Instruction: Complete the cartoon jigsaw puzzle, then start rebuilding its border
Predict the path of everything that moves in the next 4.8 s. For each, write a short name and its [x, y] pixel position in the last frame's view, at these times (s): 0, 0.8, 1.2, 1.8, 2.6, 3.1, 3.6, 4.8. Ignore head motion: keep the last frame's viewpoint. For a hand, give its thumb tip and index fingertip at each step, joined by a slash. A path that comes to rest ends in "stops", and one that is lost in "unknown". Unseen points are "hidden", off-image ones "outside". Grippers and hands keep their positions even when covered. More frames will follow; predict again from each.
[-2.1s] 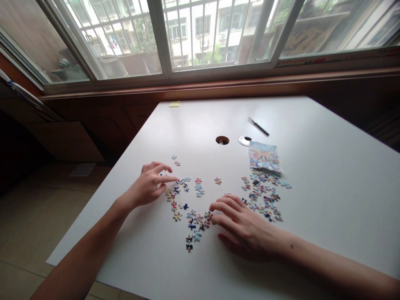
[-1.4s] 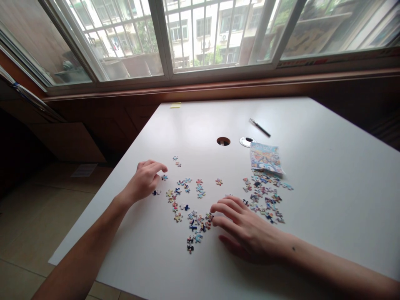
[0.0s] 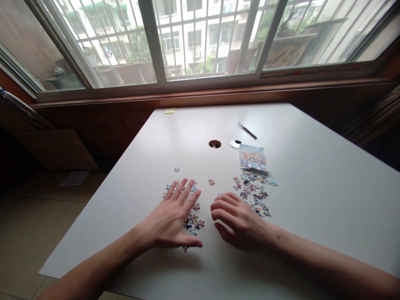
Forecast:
pile of colorful puzzle pieces: [186, 208] [176, 191] [171, 189] [173, 179] [165, 185] [165, 185] [163, 180] [161, 185]
pile of colorful puzzle pieces: [254, 192] [254, 192] [254, 192] [254, 192] [250, 195] [247, 195] [233, 195] [239, 201]
left hand: [201, 248]/[203, 192] [193, 202]/[190, 176] [197, 196]/[196, 174] [190, 195]/[191, 173] [251, 218]/[240, 176] [198, 202]/[195, 178] [177, 200]/[179, 184] [212, 187]/[222, 185]
right hand: [219, 223]/[215, 224] [223, 216]/[223, 221] [221, 217]/[221, 222] [224, 215]/[225, 221] [261, 191]/[255, 183] [259, 193]/[253, 183] [246, 210]/[239, 200] [246, 189]/[236, 174]

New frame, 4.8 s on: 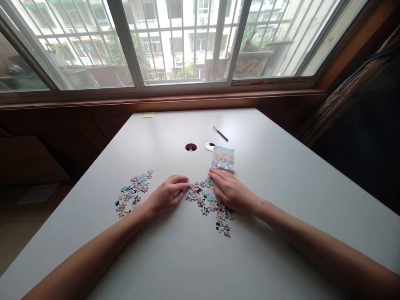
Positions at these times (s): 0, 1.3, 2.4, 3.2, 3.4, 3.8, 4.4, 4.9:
left hand: [184, 190]/[194, 187] [189, 204]/[187, 202] [189, 228]/[203, 226] [188, 219]/[195, 219] [188, 220]/[198, 218] [188, 221]/[201, 217] [190, 226]/[201, 220] [194, 217]/[192, 196]
right hand: [216, 189]/[207, 175] [220, 203]/[220, 193] [225, 207]/[226, 203] [227, 205]/[228, 203] [227, 205]/[228, 203] [227, 206]/[229, 204] [227, 205]/[229, 204] [231, 211]/[233, 208]

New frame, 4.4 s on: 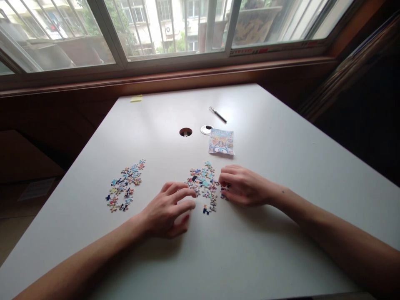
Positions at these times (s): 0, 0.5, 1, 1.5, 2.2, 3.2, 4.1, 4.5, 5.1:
pile of colorful puzzle pieces: [204, 185] [204, 185] [206, 184] [206, 175] [199, 169] [194, 166] stops
left hand: [186, 216]/[197, 209] [190, 207]/[188, 185] [215, 214]/[201, 166] [216, 192]/[210, 158] [201, 185]/[196, 157] [175, 183]/[180, 169] [174, 183]/[180, 173] [172, 182]/[177, 183] [181, 194]/[185, 195]
right hand: [226, 192]/[228, 190] [230, 198]/[232, 195] [221, 187]/[217, 184] [218, 185]/[218, 181] [209, 182]/[210, 176] [208, 183]/[202, 179] [212, 177]/[205, 171] [214, 172]/[210, 169] [218, 168]/[216, 166]

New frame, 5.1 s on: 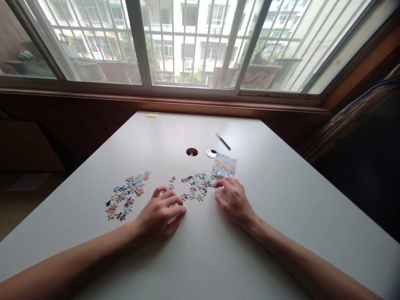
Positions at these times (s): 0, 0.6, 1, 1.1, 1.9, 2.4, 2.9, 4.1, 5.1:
left hand: [181, 213]/[185, 215] [173, 206]/[177, 210] [173, 204]/[177, 208] [174, 205]/[179, 208] [177, 205]/[181, 208] [178, 206]/[181, 209] [178, 206]/[182, 210] [178, 207]/[182, 211] [179, 210]/[184, 212]
right hand: [219, 193]/[217, 191] [218, 192]/[216, 190] [216, 186]/[214, 186] [215, 183]/[213, 182] [212, 182]/[210, 182] [213, 179]/[211, 180] [214, 179]/[208, 178] [213, 185]/[208, 183] [207, 188]/[209, 187]

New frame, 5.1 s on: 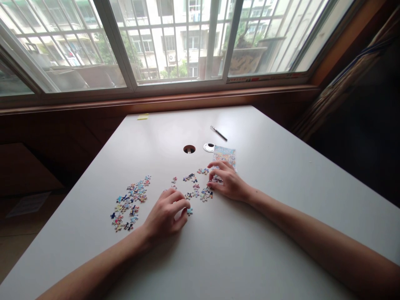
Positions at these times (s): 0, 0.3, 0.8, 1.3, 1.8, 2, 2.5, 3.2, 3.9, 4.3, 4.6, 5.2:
blue and yellow puzzle piece: hidden [208, 184] [196, 210] [196, 211] [199, 210] [200, 210] [197, 207] [200, 207] hidden hidden hidden hidden
left hand: [185, 210]/[190, 211] [189, 216]/[193, 217] [191, 214]/[193, 218] [191, 214]/[191, 217] [191, 215]/[190, 217] [191, 214]/[190, 217] [190, 214]/[191, 218] stops
right hand: [209, 183]/[211, 181] [209, 186]/[209, 187] [202, 211]/[197, 215] [202, 215]/[197, 216] [206, 197]/[205, 201] [203, 207]/[201, 204] [203, 210]/[198, 208] [204, 209]/[203, 212] [210, 180]/[208, 182] [224, 169]/[220, 171] [225, 177]/[224, 178] [229, 183]/[227, 185]

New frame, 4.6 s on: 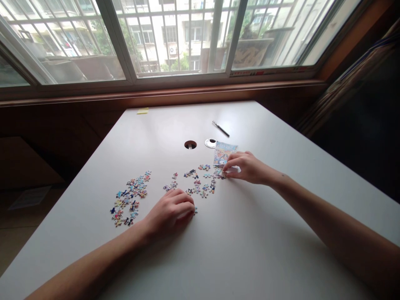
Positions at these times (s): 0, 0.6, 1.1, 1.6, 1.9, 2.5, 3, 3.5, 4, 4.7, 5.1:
light blue edge puzzle piece: [224, 173] [227, 181] [226, 183] [228, 183] [228, 183] [228, 183] [228, 184] [228, 185] [204, 204] [200, 210] [199, 210]
left hand: [191, 211]/[193, 216] [191, 211]/[193, 216] [191, 211]/[193, 216] [191, 211]/[193, 216] [190, 211]/[192, 215] [183, 201]/[192, 191] [182, 200]/[189, 199] [182, 201]/[188, 202] [186, 216]/[196, 217] stops
right hand: [227, 174]/[226, 174] [231, 180]/[229, 182] [227, 182]/[229, 185] [230, 182]/[225, 182] [232, 178]/[227, 177] [223, 182]/[216, 184] [234, 183]/[229, 184] [232, 185]/[233, 185] [211, 205]/[210, 207] [204, 209]/[207, 216] [203, 208]/[205, 214]

